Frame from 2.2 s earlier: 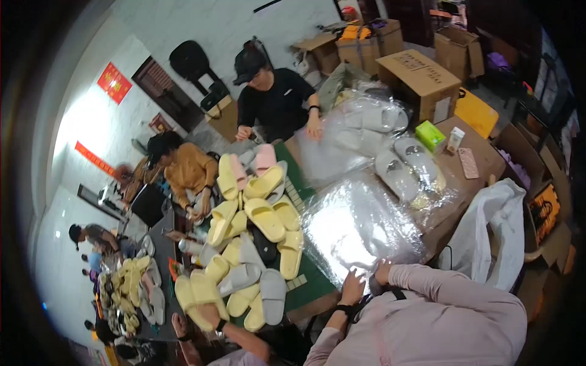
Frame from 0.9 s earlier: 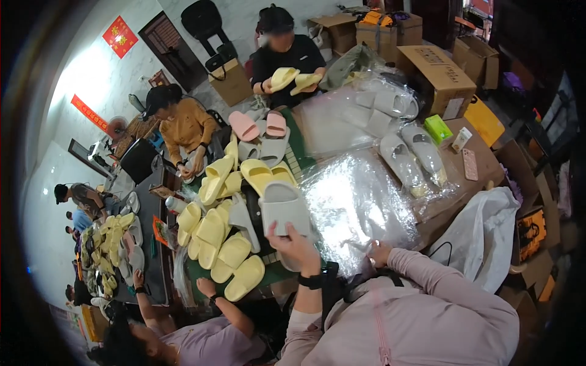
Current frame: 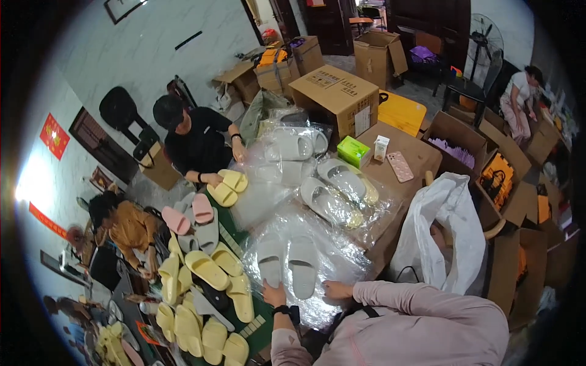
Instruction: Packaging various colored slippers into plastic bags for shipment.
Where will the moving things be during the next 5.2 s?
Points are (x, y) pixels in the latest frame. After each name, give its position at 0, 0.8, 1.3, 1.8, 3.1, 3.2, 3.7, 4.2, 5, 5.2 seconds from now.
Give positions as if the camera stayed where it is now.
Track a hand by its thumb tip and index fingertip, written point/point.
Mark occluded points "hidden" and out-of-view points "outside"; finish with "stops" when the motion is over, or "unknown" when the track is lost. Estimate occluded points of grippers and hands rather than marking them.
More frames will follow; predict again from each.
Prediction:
pair of light grey slippers: (287, 264) (304, 260) (315, 253) (306, 260) (343, 283) (351, 296) (343, 300) (336, 300) (325, 303) (337, 295)
clear plastic bag: (307, 261) (307, 261) (307, 261) (307, 261) (292, 266) (301, 257) (297, 257) (292, 257) (287, 256) (296, 251)
left hand: (282, 284)/(264, 280) (311, 290)/(296, 289) (336, 302)/(324, 289) (344, 305)/(331, 295) (316, 303)/(309, 295) (319, 297)/(315, 294) (312, 292)/(311, 290) (308, 286)/(308, 285) (307, 289)/(303, 281) (317, 286)/(311, 275)
right hand: (326, 297)/(322, 288) (330, 267)/(330, 252) (322, 273)/(317, 271) (310, 268)/(305, 258) (351, 277)/(341, 268) (358, 290)/(347, 281) (350, 294)/(342, 287) (349, 295)/(339, 288) (339, 298)/(328, 290) (348, 293)/(340, 284)

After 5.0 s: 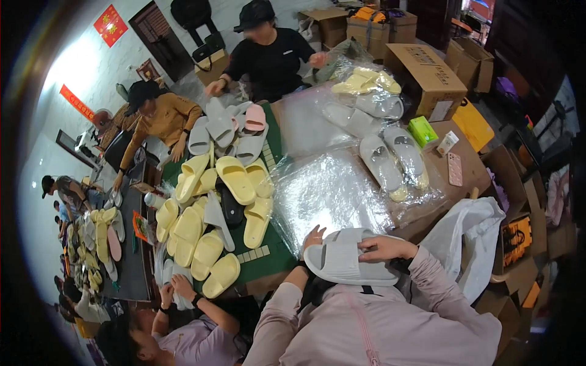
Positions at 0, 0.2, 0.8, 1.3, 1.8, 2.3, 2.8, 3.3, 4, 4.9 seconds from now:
pair of light grey slippers: (350, 257) (363, 256) (357, 250) (367, 228) (354, 215) (348, 206) (346, 205) (344, 206) (341, 215) (337, 210)
clear plastic bag: (330, 197) (339, 197) (340, 191) (335, 201) (333, 205) (327, 204) (324, 204) (324, 207) (325, 204) (323, 209)
left hand: (328, 238)/(328, 229) (339, 240)/(338, 227) (321, 212)/(322, 211) (323, 215)/(323, 207) (350, 233)/(355, 219) (328, 228)/(324, 214) (332, 228)/(333, 213) (353, 241)/(359, 227) (344, 232)/(352, 218) (319, 236)/(321, 221)
right hand: (365, 259)/(357, 247) (374, 259)/(369, 247) (368, 256)/(363, 244) (365, 236)/(366, 225) (358, 232)/(358, 221) (351, 228)/(355, 212) (352, 233)/(352, 216) (348, 235)/(344, 221) (352, 242)/(346, 225) (348, 223)/(350, 210)

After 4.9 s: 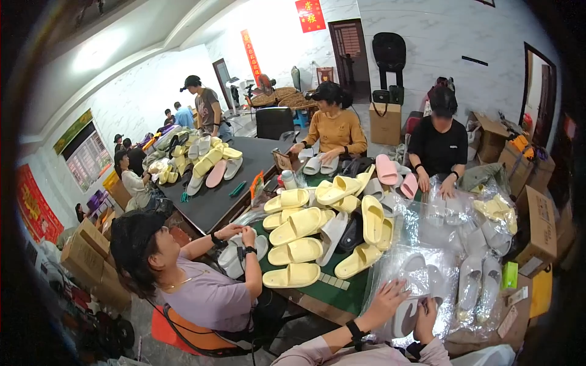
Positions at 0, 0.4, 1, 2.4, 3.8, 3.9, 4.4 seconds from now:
pair of light grey slippers: (419, 291) (425, 284) (429, 279) (421, 294) (410, 292) (410, 292) (420, 315)
clear plastic bag: (412, 284) (410, 281) (413, 279) (402, 267) (407, 265) (406, 257) (377, 239)
left hand: (398, 300)/(409, 290) (408, 312)/(418, 304) (414, 317)/(425, 308) (410, 293)/(419, 280) (414, 315)/(426, 304) (404, 294)/(414, 282) (382, 280)/(386, 266)
right hand: (420, 306)/(426, 297) (420, 308)/(433, 294) (419, 301)/(432, 287) (400, 318)/(411, 301) (392, 321)/(397, 306) (396, 320)/(402, 307) (428, 318)/(425, 317)

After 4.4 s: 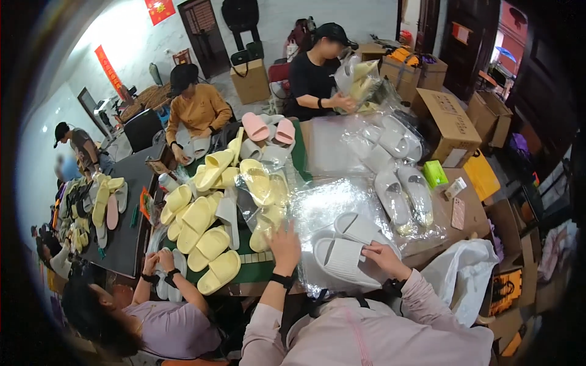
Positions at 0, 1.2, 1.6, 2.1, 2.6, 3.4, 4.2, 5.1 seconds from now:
pair of light grey slippers: (355, 252) (353, 232) (367, 214) (398, 180) (394, 183) stops
pair of light grey slippers: (171, 276) (171, 276) (171, 276) (171, 276) (171, 276) (171, 276) (256, 253) (337, 240)
clear plastic bag: (267, 201) (352, 224) (353, 216) (393, 185) (398, 194) stops
left hand: (296, 237)/(292, 222) (349, 250)/(354, 236) (385, 278)/(396, 269) (391, 274)/(399, 250) (346, 270)/(346, 264) (275, 260)/(267, 251) (245, 250)/(258, 253) (316, 259)/(318, 260)
right hand: (365, 252)/(362, 251) (347, 257)/(345, 242) (359, 225)/(364, 213) (403, 214)/(409, 201) (343, 253)/(343, 239) (338, 278)/(337, 265) (336, 278)/(334, 266) (341, 260)/(341, 251)

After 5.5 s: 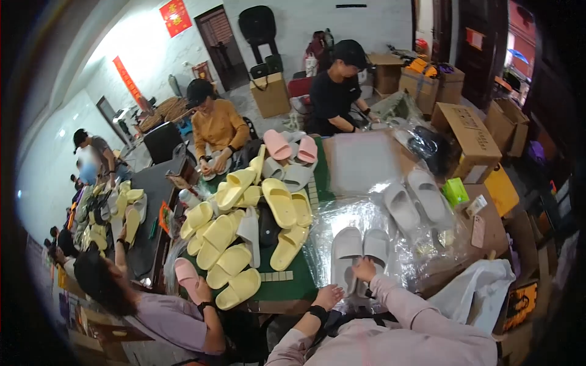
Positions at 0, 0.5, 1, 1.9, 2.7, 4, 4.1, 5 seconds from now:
pair of light grey slippers: (360, 258) (359, 251) (387, 282) (361, 313) (398, 300) (382, 261) (381, 261) (358, 263)
clear plastic bag: (353, 249) (354, 256) (361, 243) (353, 248) (365, 241) (367, 251) (367, 252) (361, 253)
left hand: (331, 284)/(337, 284) (365, 277)/(365, 270) (347, 297)/(348, 281) (347, 285)/(346, 281) (356, 271)/(356, 269) (367, 286)/(371, 280) (367, 285)/(370, 278) (375, 295)/(392, 283)
right hand: (352, 267)/(357, 259) (391, 250)/(388, 241) (401, 284)/(396, 282) (393, 290)/(391, 292) (402, 295)/(401, 295) (366, 277)/(370, 273) (365, 278)/(368, 273) (361, 271)/(363, 259)

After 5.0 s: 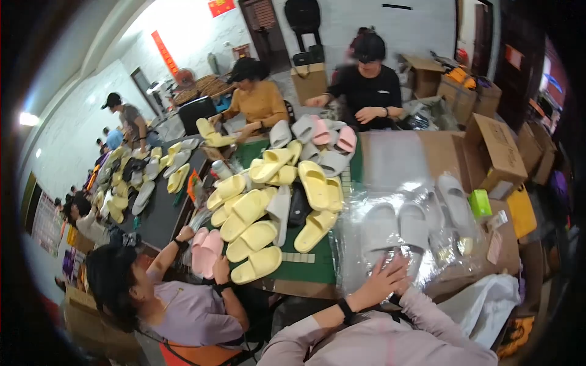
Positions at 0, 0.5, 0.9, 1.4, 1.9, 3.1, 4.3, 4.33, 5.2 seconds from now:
pair of light grey slippers: (444, 203) (444, 203) (444, 203) (441, 207) (417, 210) (396, 213) hidden hidden (518, 347)
pair of light grey slippers: (396, 238) (381, 258) (395, 271) (396, 274) (387, 265) (375, 259) (537, 304) (536, 306) (492, 341)
clear plastic bag: (449, 215) (449, 215) (449, 215) (444, 215) (417, 218) (398, 221) hidden hidden (512, 350)
clear plastic bag: (389, 240) (390, 243) (404, 254) (403, 252) (390, 247) (373, 252) (534, 309) (532, 311) (491, 342)
bagged pair of yellow slippers: (458, 247) (458, 247) (458, 247) (461, 230) (441, 233) (427, 218) hidden hidden hidden
white woven sack: (481, 307) (481, 307) (481, 307) (481, 307) (481, 307) hidden (454, 353) (454, 353) (452, 306)
left hand: (393, 287)/(411, 277) (377, 256)/(382, 250) (386, 249)/(388, 250) (386, 251)/(386, 253) (371, 261)/(373, 262) (389, 241)/(389, 243) (451, 348)/(465, 336) (447, 352)/(461, 340) (428, 359)/(432, 360)
right hand: (381, 262)/(385, 251) (380, 266)/(379, 263) (471, 227)/(492, 232) (463, 232)/(463, 235) (438, 246)/(439, 249) (398, 239)/(398, 232) unknown

